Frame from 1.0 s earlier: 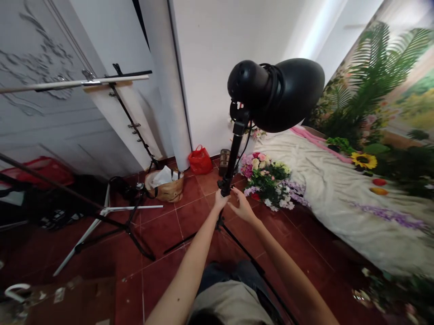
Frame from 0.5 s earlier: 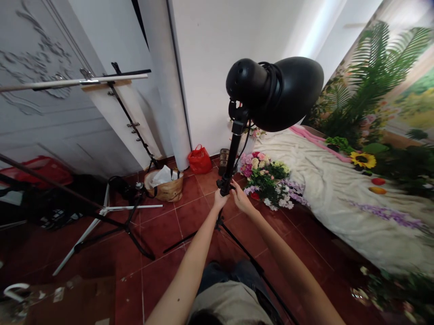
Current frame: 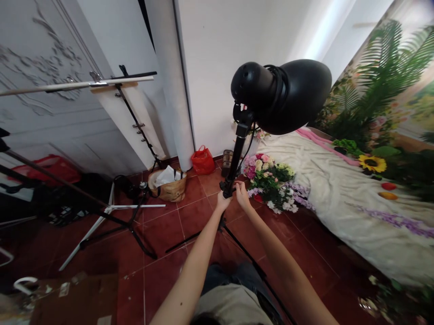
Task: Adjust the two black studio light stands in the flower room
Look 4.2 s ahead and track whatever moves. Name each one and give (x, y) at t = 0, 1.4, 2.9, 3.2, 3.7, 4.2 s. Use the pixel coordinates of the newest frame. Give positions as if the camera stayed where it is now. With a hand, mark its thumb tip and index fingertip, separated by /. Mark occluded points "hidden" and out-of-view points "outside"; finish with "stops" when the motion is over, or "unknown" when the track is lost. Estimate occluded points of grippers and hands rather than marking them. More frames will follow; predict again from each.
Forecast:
black light stand with dome lamp: (231, 179) (228, 181) (232, 179) (230, 175) (249, 203) hidden
left hand: (233, 197)/(232, 192) (232, 197)/(230, 193) (233, 197)/(230, 193) (235, 196)/(233, 191) (275, 238)/(264, 232) unknown
right hand: (238, 185)/(236, 183) (236, 187)/(233, 187) (246, 209)/(244, 208) (297, 264)/(290, 259) outside unknown

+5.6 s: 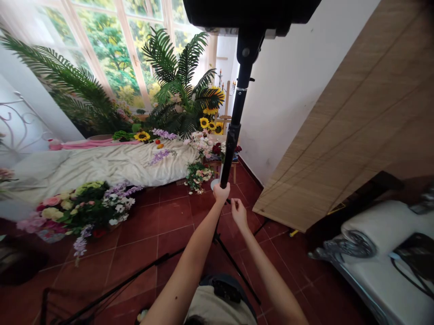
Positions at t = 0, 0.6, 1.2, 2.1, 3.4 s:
black light stand with red-labelled ZHEYU LED light: (233, 138) (233, 137) (230, 154) (223, 185) (223, 187)
left hand: (228, 183)/(227, 188) (229, 184)/(227, 187) (229, 196)/(227, 193) stops
right hand: (232, 200)/(231, 204) (220, 142)/(230, 128) (219, 157)/(224, 154) (219, 194)/(226, 183) (228, 203)/(230, 207)

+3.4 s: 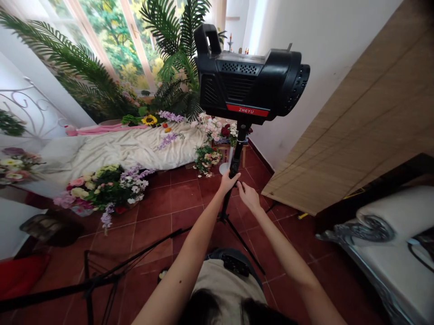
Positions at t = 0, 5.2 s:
black light stand with dome lamp: (68, 292) outside
left hand: (241, 174)/(237, 173) outside

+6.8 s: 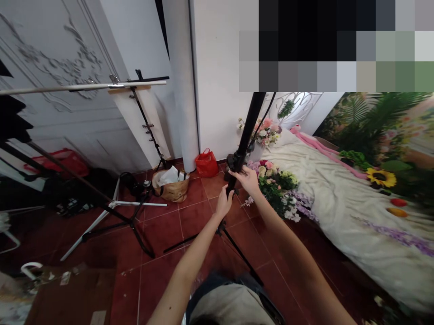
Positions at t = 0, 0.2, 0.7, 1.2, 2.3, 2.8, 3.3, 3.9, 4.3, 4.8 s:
black light stand with dome lamp: (239, 157) (244, 143) (245, 137) (245, 138) (247, 139) (249, 139) (246, 145) (256, 143) (293, 227) outside
left hand: (232, 192)/(231, 186) (233, 188)/(232, 184) (234, 183)/(233, 183) (235, 184)/(233, 184) (236, 184)/(234, 184) (239, 185)/(236, 184) (240, 186)/(237, 189) (241, 185)/(236, 183) (266, 244)/(261, 235) unknown
right hand: (231, 174)/(231, 167) (234, 161)/(234, 156) (246, 183)/(239, 181) (237, 192)/(233, 188) (231, 183)/(233, 190) (236, 186)/(234, 188) unknown

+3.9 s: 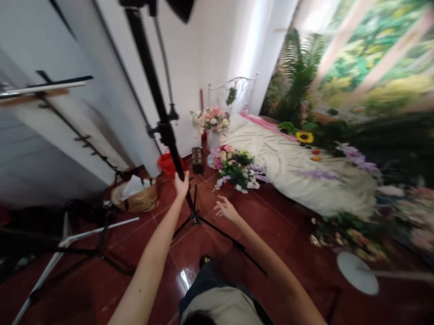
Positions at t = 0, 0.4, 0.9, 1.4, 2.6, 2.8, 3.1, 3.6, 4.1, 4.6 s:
black light stand with dome lamp: (166, 132) (202, 187) outside stops
left hand: (187, 172)/(184, 173) (221, 214)/(217, 209) outside outside unknown
right hand: (218, 202)/(218, 197) (316, 269)/(306, 268) outside outside outside outside outside unknown

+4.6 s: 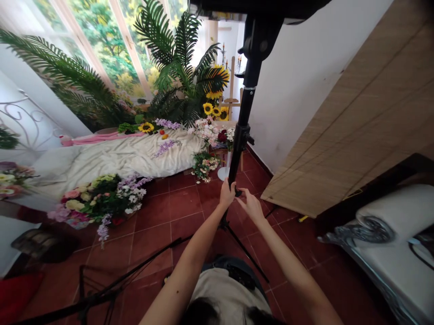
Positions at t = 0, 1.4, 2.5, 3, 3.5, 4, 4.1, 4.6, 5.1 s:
black light stand with dome lamp: (85, 302) (85, 302) (85, 302) (85, 302) hidden outside outside outside outside
left hand: (234, 182)/(233, 181) (236, 182)/(234, 181) (160, 233)/(164, 232) unknown
right hand: (237, 198)/(239, 190) (239, 195)/(239, 197) (236, 196)/(235, 204) (139, 227)/(141, 229) outside outside outside outside outside

